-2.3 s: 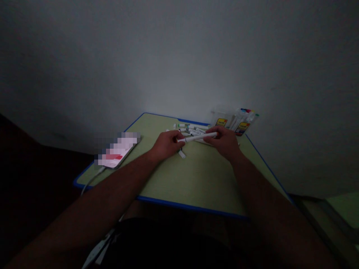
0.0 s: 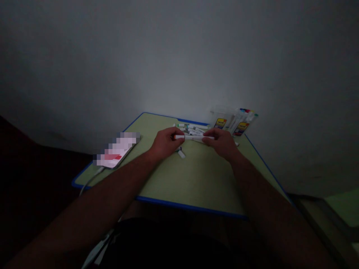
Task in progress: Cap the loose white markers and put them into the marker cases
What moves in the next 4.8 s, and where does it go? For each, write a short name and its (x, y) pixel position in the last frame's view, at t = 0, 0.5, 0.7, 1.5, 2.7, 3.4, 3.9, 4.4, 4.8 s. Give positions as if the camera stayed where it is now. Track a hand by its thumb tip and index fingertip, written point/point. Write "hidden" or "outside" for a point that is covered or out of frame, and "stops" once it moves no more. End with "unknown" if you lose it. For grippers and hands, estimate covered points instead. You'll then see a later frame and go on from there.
white marker with orange ends: (195, 137) (196, 134) (196, 134) (190, 136) (190, 136) (179, 128) (181, 133) (187, 140) (188, 136)
left hand: (183, 139)/(183, 137) (182, 137)/(183, 134) (182, 137)/(183, 134) (183, 136)/(182, 131) (185, 138)/(183, 133) (185, 131)/(179, 128) (185, 134)/(187, 129) (187, 143)/(190, 138) (184, 140)/(184, 134)
right hand: (202, 139)/(203, 136) (207, 133)/(209, 131) (206, 133)/(209, 131) (201, 142)/(201, 140) (202, 140)/(201, 138) (199, 140)/(199, 139) (200, 138)/(200, 137) (195, 143)/(195, 137) (201, 138)/(202, 135)

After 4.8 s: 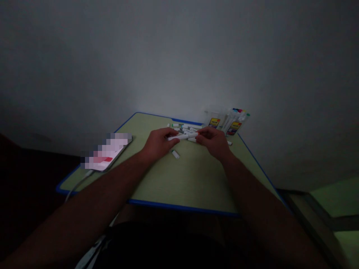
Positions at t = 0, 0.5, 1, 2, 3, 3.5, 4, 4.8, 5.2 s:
white marker with orange ends: (183, 136) (188, 131) (190, 130) (215, 126) (264, 101) (253, 107) (243, 117) (239, 122) (237, 120)
left hand: (178, 140)/(179, 134) (173, 136)/(174, 131) (173, 134)/(173, 129) (172, 138)/(171, 137) (173, 140)/(173, 140) (174, 141)/(173, 141) (173, 141)/(173, 140) (172, 140)/(172, 140) (170, 138)/(171, 138)
right hand: (195, 137)/(196, 134) (204, 130)/(207, 129) (207, 128)/(209, 130) (230, 117)/(231, 118) (291, 83)/(294, 83) (267, 93)/(270, 91) (248, 109)/(251, 107) (245, 105)/(243, 110) (214, 130)/(212, 129)

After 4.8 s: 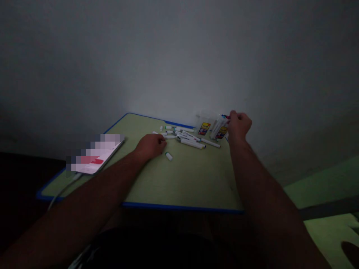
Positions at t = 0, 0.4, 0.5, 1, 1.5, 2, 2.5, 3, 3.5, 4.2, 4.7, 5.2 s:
white cap with purple end: (160, 153) (160, 153) (160, 153) (161, 153) (163, 153) (156, 154) (159, 147) (159, 142) (164, 147) stops
left hand: (165, 142)/(164, 143) (163, 141)/(164, 141) (165, 142)/(166, 141) (168, 156)/(174, 153) (170, 158)/(172, 157) (159, 149)/(158, 147) (158, 149)/(157, 149) (156, 144)/(158, 143) (164, 148)/(161, 147) (167, 153)/(169, 149) (160, 146)/(166, 144) (156, 149)/(167, 146)
right hand: (231, 113)/(230, 117) (204, 134)/(203, 133) (205, 135)/(203, 134) (211, 133)/(208, 133) (209, 134)/(206, 135) (208, 135)/(205, 135) (206, 135)/(203, 135) (206, 136)/(204, 136) (206, 135)/(204, 136) (210, 135)/(207, 135) (206, 138)/(202, 136) (208, 142)/(204, 139)

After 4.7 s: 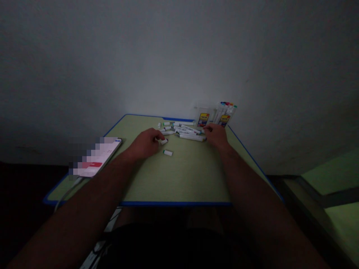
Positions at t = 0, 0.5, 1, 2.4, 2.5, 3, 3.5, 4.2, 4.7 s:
white marker with purple tip: hidden hidden (193, 132) (189, 124) (189, 123) (188, 125) (187, 133) (192, 114) (199, 120)
right hand: (206, 129)/(203, 128) (209, 134)/(204, 131) (205, 137)/(199, 136) (197, 133)/(195, 133) (197, 133)/(195, 133) (196, 135)/(195, 134) (194, 141)/(193, 136) (197, 128)/(196, 122) (201, 121)/(196, 116)

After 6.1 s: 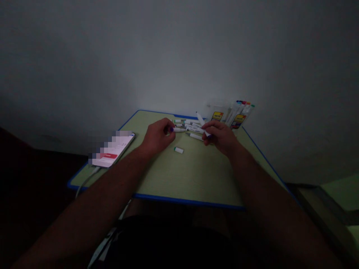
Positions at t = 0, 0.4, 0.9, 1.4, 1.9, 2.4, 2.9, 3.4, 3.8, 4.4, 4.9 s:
white marker with purple tip: (203, 124) (201, 124) (199, 124) (199, 124) (203, 123) (200, 122) (197, 124) (195, 127) stops
white cap with purple end: (172, 130) (171, 129) (170, 130) (169, 129) (170, 129) (171, 126) (169, 126) (167, 124) (168, 126) stops
left hand: (172, 133)/(173, 129) (172, 133)/(173, 128) (172, 133)/(171, 130) (171, 133)/(171, 130) (172, 131)/(172, 129) (171, 127)/(170, 125) (169, 126)/(168, 123) (168, 126)/(167, 122) (168, 129)/(167, 122) (170, 130)/(168, 124) (171, 131)/(169, 124)
right hand: (204, 129)/(204, 128) (202, 132)/(200, 129) (200, 134)/(200, 117) (200, 134)/(198, 123) (201, 134)/(200, 131) (202, 132)/(201, 131) stops

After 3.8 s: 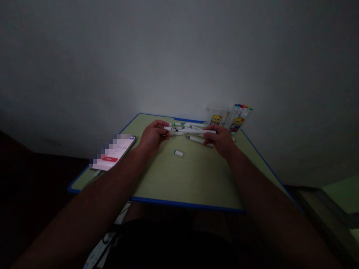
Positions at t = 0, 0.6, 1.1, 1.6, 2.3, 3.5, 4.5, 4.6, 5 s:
left hand: (168, 132)/(167, 126) (170, 133)/(168, 127) (171, 134)/(169, 128) (175, 134)/(172, 129) (176, 135)/(175, 129) (173, 129)/(171, 127) (172, 128)/(169, 128) (172, 129)/(170, 130) (172, 131)/(169, 132)
right hand: (203, 135)/(204, 132) (202, 133)/(203, 133) (201, 134)/(203, 134) (200, 134)/(202, 134) (200, 134)/(201, 135) (201, 133)/(202, 129) (208, 126)/(210, 126) stops

